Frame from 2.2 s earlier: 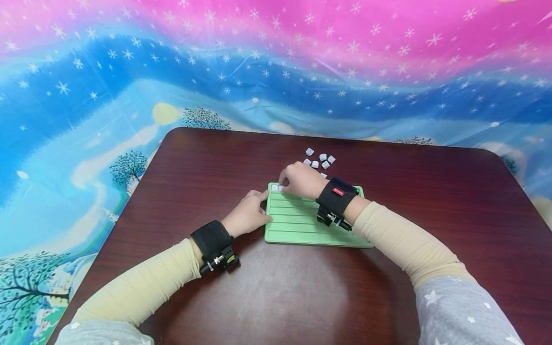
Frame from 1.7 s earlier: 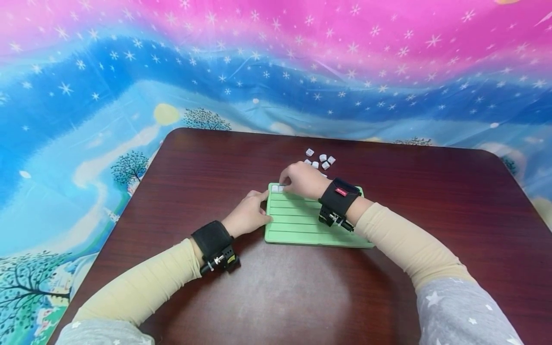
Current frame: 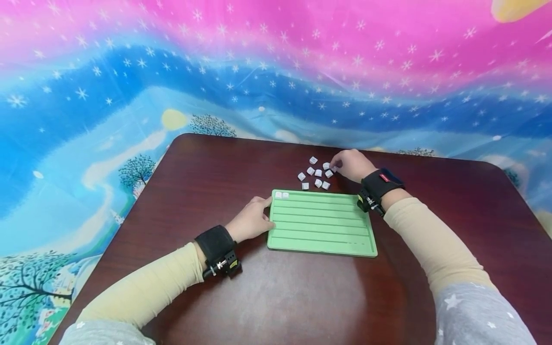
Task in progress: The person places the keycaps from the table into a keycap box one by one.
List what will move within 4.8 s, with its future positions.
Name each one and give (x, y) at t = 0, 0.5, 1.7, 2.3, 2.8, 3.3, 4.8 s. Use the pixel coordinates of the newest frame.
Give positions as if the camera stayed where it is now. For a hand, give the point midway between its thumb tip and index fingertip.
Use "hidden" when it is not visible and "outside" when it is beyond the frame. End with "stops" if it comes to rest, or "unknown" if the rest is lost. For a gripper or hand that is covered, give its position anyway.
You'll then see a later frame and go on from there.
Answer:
white keycap: (334, 169) (334, 171) (334, 173) (337, 177) (342, 180) (335, 183) (307, 194)
right hand: (337, 167) (336, 170) (336, 174) (339, 177) (343, 181) (336, 185) (308, 198)

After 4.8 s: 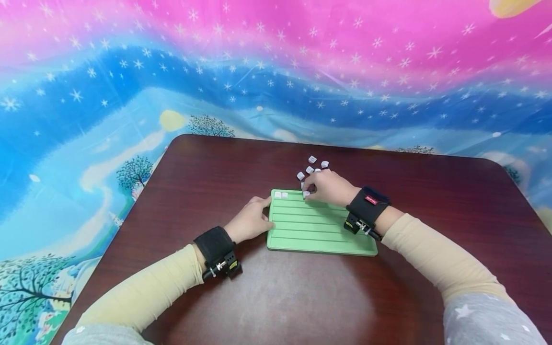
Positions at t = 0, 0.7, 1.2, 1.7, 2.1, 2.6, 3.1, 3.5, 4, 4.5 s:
white keycap: (306, 194) (296, 196) stops
right hand: (307, 198) (297, 199) (294, 198) (294, 198) (294, 197) (294, 198) (296, 196) (304, 187) (324, 175) (329, 172)

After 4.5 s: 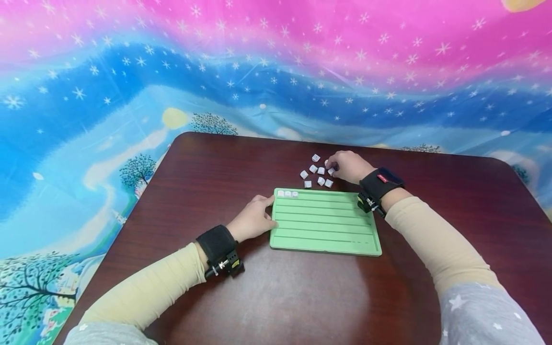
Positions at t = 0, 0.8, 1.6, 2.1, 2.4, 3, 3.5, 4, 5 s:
white keycap: (331, 172) (332, 172) (336, 174) (334, 178) (330, 182) (320, 189) (315, 194) (306, 194) (302, 195)
right hand: (332, 171) (334, 173) (338, 175) (336, 180) (332, 185) (322, 192) (315, 197) (307, 198) (303, 198)

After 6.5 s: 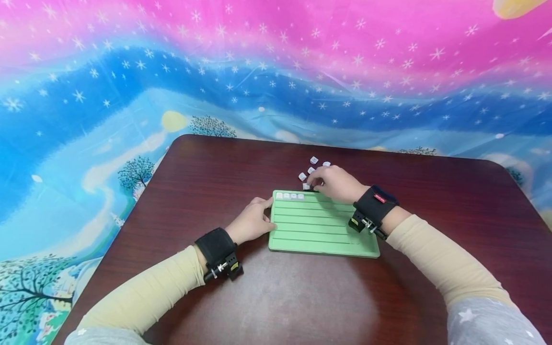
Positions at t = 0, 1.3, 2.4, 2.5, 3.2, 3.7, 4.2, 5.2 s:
white keycap: hidden (329, 186) (326, 187) (324, 187) (315, 192) (309, 197) stops
right hand: (315, 187) (331, 187) (328, 189) (327, 189) (316, 195) (310, 200) stops

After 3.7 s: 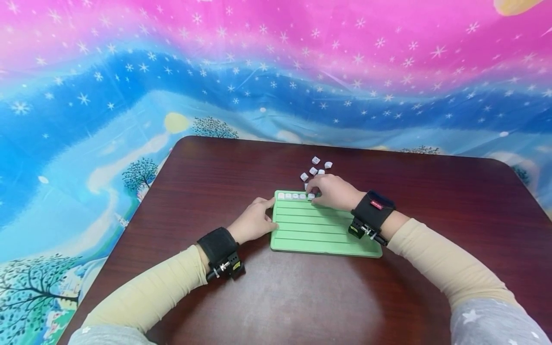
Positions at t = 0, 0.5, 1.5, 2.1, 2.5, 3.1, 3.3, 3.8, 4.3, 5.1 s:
right hand: (312, 200) (310, 199) (309, 200) (311, 200) (319, 194) (325, 181) (321, 181) (320, 183) (323, 181) (324, 190)

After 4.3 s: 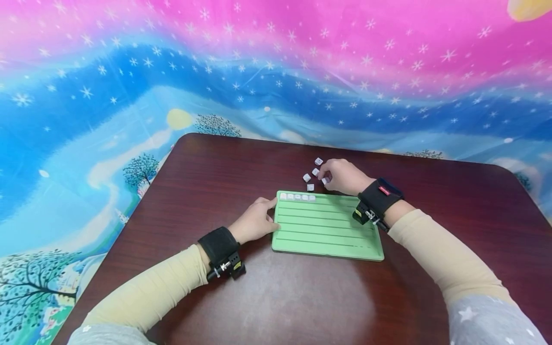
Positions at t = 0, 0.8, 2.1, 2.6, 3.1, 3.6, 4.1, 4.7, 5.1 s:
white keycap: (324, 180) (327, 190) (319, 199) stops
right hand: (326, 182) (327, 191) (321, 201) (322, 201) (322, 201) (322, 201) (334, 176) (334, 163) (333, 163)

